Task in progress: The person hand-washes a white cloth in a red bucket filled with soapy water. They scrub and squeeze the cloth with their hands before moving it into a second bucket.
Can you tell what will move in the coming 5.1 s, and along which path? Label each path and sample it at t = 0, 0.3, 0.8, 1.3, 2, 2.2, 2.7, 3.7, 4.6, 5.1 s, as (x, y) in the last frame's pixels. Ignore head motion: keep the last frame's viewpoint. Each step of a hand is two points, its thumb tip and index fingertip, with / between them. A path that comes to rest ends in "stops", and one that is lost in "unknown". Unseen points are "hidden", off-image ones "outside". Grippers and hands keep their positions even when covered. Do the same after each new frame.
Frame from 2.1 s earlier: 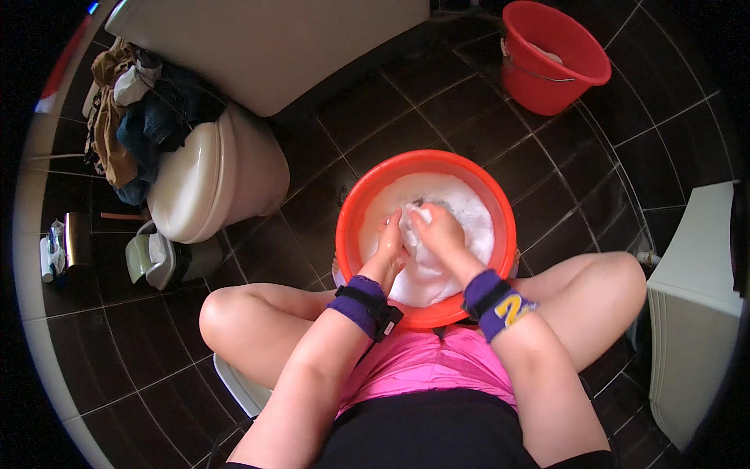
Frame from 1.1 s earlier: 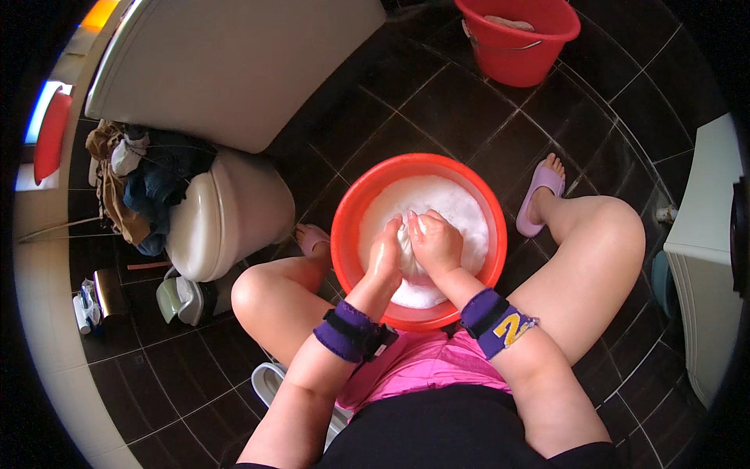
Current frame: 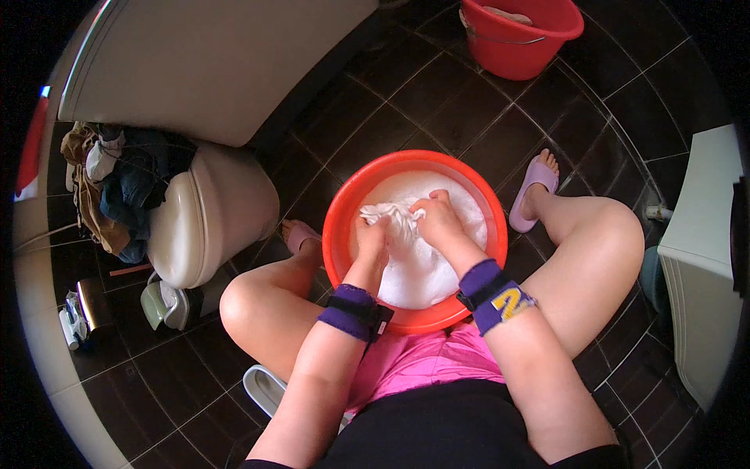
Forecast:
white cloth: (400, 225) (407, 235) (409, 224) (431, 246) (436, 244) (414, 253) (412, 260) (413, 250) (445, 248) (412, 262)
left hand: (384, 216)/(378, 208) (385, 234)/(380, 217) (383, 228)/(378, 198) (391, 232)/(408, 232) (384, 237)/(401, 238) (389, 226)/(404, 227) (388, 223)/(402, 226) (365, 226)/(390, 229) (385, 228)/(407, 229) (393, 226)/(412, 225)
right hand: (421, 222)/(412, 214) (417, 218)/(417, 213) (426, 215)/(424, 201) (388, 251)/(397, 255) (386, 249)/(396, 252) (398, 237)/(402, 240) (405, 222)/(410, 229) (367, 271)/(378, 263) (386, 244)/(397, 251) (402, 216)/(412, 226)

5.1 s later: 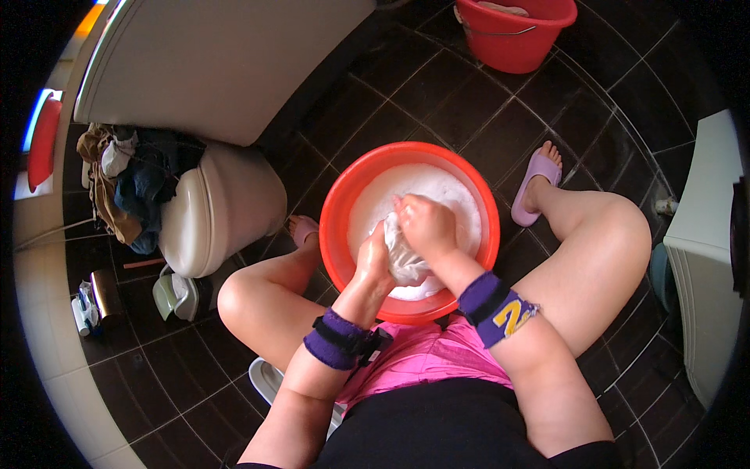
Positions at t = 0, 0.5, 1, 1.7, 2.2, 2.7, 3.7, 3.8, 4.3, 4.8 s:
white cloth: (403, 252) (405, 219) (408, 226) (414, 260) (432, 240) (388, 230) (403, 246) (394, 238) (372, 220) (380, 226)
left hand: (385, 217)/(405, 217) (382, 210)/(376, 208) (397, 223)/(388, 221) (395, 215)/(414, 218) (380, 219)/(398, 220) (348, 211)/(354, 209) (374, 206)/(395, 213) (353, 202)/(387, 203) (315, 205)/(347, 199) (341, 199)/(358, 196)
right hand: (392, 206)/(403, 217) (410, 195)/(407, 180) (422, 213)/(420, 213) (390, 227)/(403, 229) (380, 232)/(387, 237) (408, 206)/(408, 208) (406, 201)/(414, 210) (406, 208)/(415, 206) (397, 229)/(399, 221) (411, 205)/(412, 200)

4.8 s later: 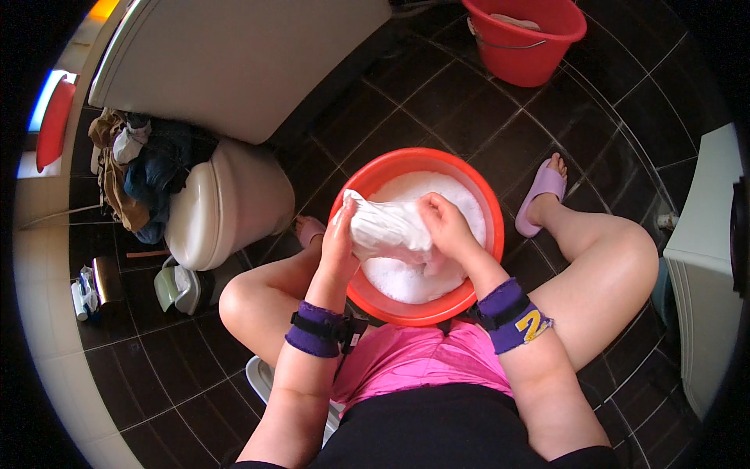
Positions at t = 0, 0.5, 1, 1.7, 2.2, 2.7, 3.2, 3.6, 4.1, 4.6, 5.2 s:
white cloth: (388, 229) (383, 232) (377, 235) (377, 243) (382, 236) (407, 237) (418, 239) (400, 221) (421, 225) (397, 232) (414, 205)
left hand: (352, 200)/(368, 198) (336, 199)/(352, 197) (325, 197)/(348, 198) (350, 214)/(364, 219) (373, 215)/(383, 216) (397, 216)/(410, 218) (382, 205)/(402, 213) (402, 221)/(393, 209) (402, 208)/(406, 215) (389, 199)/(402, 204) (417, 225)/(399, 203)
right hand: (420, 209)/(421, 205) (419, 220)/(406, 214) (415, 244)/(414, 226) (411, 255)/(411, 242) (388, 244)/(384, 232) (395, 224)/(399, 223) (421, 195)/(429, 205) (419, 221)/(416, 204) (427, 209)/(425, 201) (376, 233)/(386, 228) (425, 207)/(427, 195)

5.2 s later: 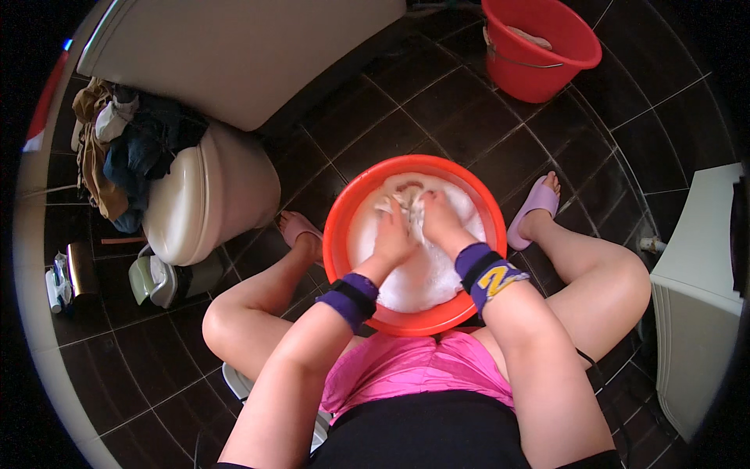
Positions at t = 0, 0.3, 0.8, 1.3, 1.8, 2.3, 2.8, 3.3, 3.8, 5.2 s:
white cloth: (408, 211) (401, 222) (384, 225) (407, 214) (403, 234) (379, 246) (377, 250) (398, 239) (383, 248) (378, 232)
left hand: (409, 232)/(392, 208) (395, 257)/(389, 238) (406, 260)/(404, 230) (381, 230)/(368, 204) (401, 277)/(391, 228) (332, 228)/(355, 219) (353, 211)/(370, 206) (402, 220)/(381, 196) (369, 205)/(391, 190) (388, 234)/(372, 215)
right hand: (419, 214)/(421, 202) (425, 217)/(423, 215) (397, 226)/(384, 218) (461, 229)/(449, 208) (441, 202)/(394, 209) (409, 223)/(377, 227) (400, 241)/(366, 248) (372, 269)/(375, 247) (386, 253)/(363, 252) (415, 212)/(363, 229)

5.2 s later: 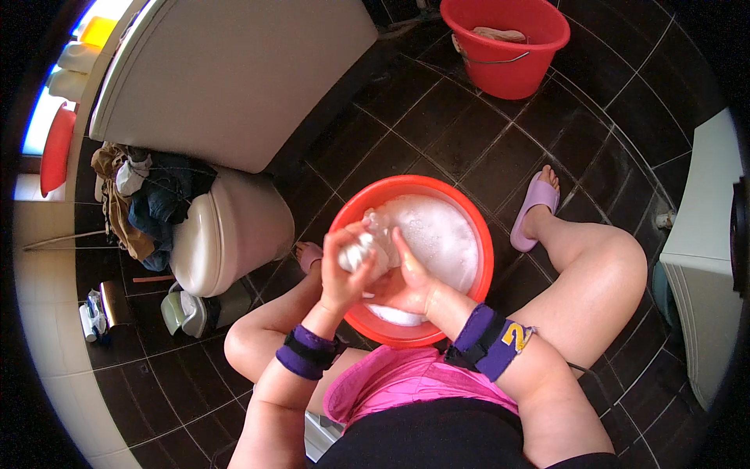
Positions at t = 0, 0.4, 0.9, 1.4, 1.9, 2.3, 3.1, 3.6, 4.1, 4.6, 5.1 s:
white cloth: (367, 251) (383, 249) (376, 262) (365, 247) (371, 228) (369, 249) (346, 248) (354, 221) (378, 228) (362, 248) (378, 260)
left hand: (374, 252)/(356, 236) (356, 280)/(359, 281) (345, 244)/(388, 220) (380, 237)/(383, 240) (387, 241)/(380, 231) (344, 225)/(374, 234) (354, 237)/(353, 240) (367, 242)/(365, 240) (397, 241)/(391, 227) (378, 242)/(380, 232) (327, 242)/(363, 264)
right hand: (400, 229)/(357, 249) (372, 256)/(361, 258) (392, 259)/(349, 264) (368, 299)/(359, 297) (369, 291)/(387, 264) (370, 258)/(354, 267) (379, 281)/(354, 286) (351, 292)/(355, 293) (364, 279)/(371, 283) (362, 271)/(366, 246) (382, 229)/(361, 253)

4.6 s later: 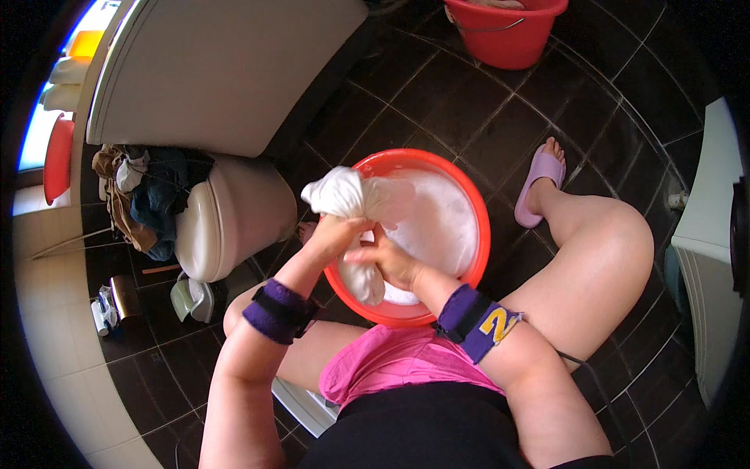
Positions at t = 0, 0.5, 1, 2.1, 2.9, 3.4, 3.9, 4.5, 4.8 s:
white cloth: (352, 226) (363, 238) (359, 256) (364, 262) (362, 287) (366, 282) (380, 278) (451, 140) outside
left hand: (368, 220)/(371, 209) (319, 222)/(356, 242) (301, 216)/(336, 181) (356, 196)/(345, 166) (320, 195)/(328, 209) (369, 187)/(360, 210) (385, 197)/(379, 207) (400, 62)/(433, 74) (435, 20)/(450, 33)
right hand: (349, 250)/(356, 224) (366, 206)/(345, 232) (369, 237)/(341, 244) (339, 246)/(338, 254) (321, 256)/(321, 267) (327, 253)/(329, 250) (353, 250)/(363, 248) (447, 131)/(447, 118) outside

